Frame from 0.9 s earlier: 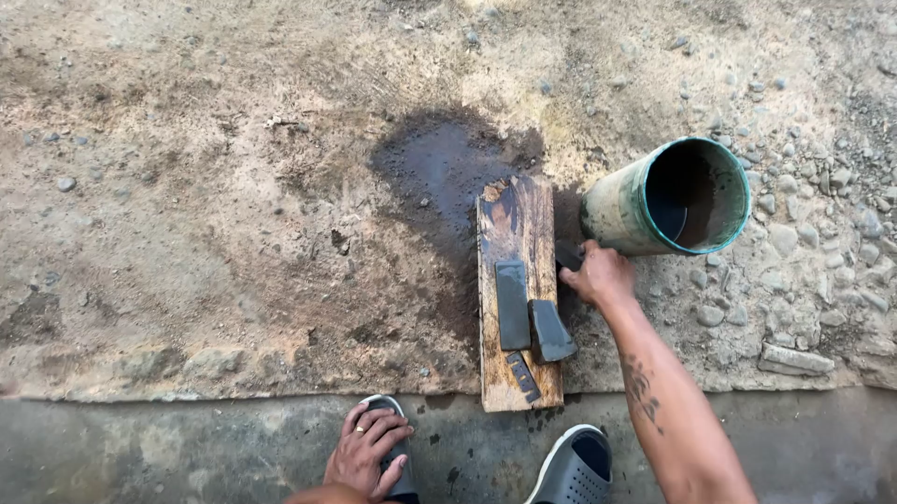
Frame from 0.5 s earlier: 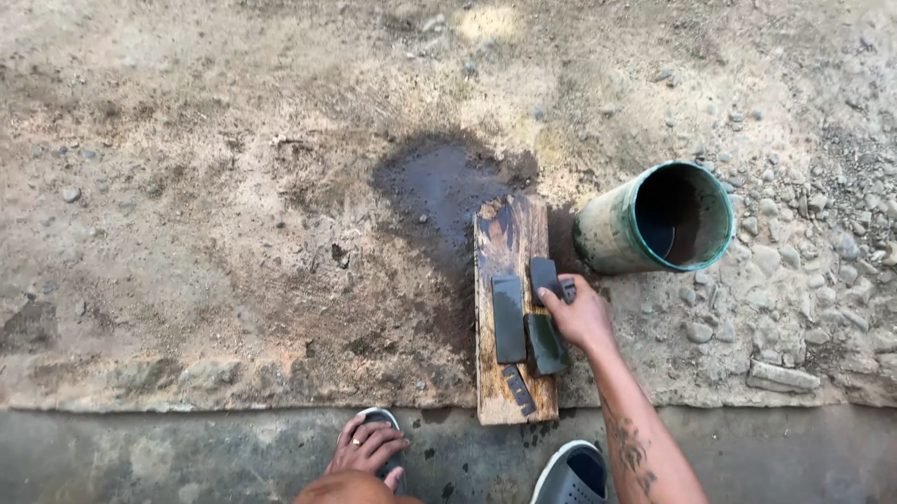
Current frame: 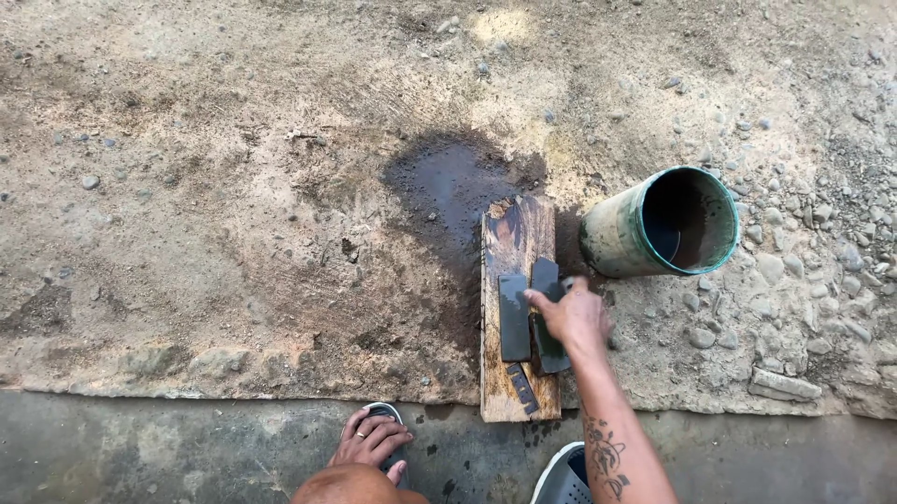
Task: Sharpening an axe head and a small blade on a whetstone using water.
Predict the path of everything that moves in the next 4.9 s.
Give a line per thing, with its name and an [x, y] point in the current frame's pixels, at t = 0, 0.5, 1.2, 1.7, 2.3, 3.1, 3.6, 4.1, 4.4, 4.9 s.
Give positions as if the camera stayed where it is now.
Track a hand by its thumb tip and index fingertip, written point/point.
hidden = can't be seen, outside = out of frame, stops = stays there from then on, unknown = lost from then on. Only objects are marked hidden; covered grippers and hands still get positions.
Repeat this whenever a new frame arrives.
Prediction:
wedge-shaped dark gray stone: [545, 279] [545, 279] [545, 279] [545, 279] [545, 279] [545, 279] [545, 279] [571, 285] stops
short flat dark whetstone: [549, 346] [513, 299] [512, 300] [512, 300] [528, 350] [541, 357] stops
small silver slotted blade: [568, 284] [538, 300] [563, 286] [573, 312] [550, 359] [552, 376] [576, 370] [544, 365] [544, 343] [548, 371]
left hand: [404, 466]/[407, 437] [405, 467]/[408, 439] [410, 472]/[413, 444] [505, 352]/[475, 285] [530, 398]/[517, 318] [510, 420]/[499, 358] [538, 377]/[528, 311] [568, 291]/[563, 276] [518, 372]/[527, 322] [525, 387]/[527, 323]
right hand: [529, 296]/[569, 288] [517, 307]/[528, 315] [558, 290]/[552, 290] [566, 318]/[590, 296] [547, 355]/[556, 354] [544, 380]/[578, 359] [580, 378]/[575, 368] [540, 367]/[564, 345] [542, 350]/[563, 332] [547, 364]/[570, 348]

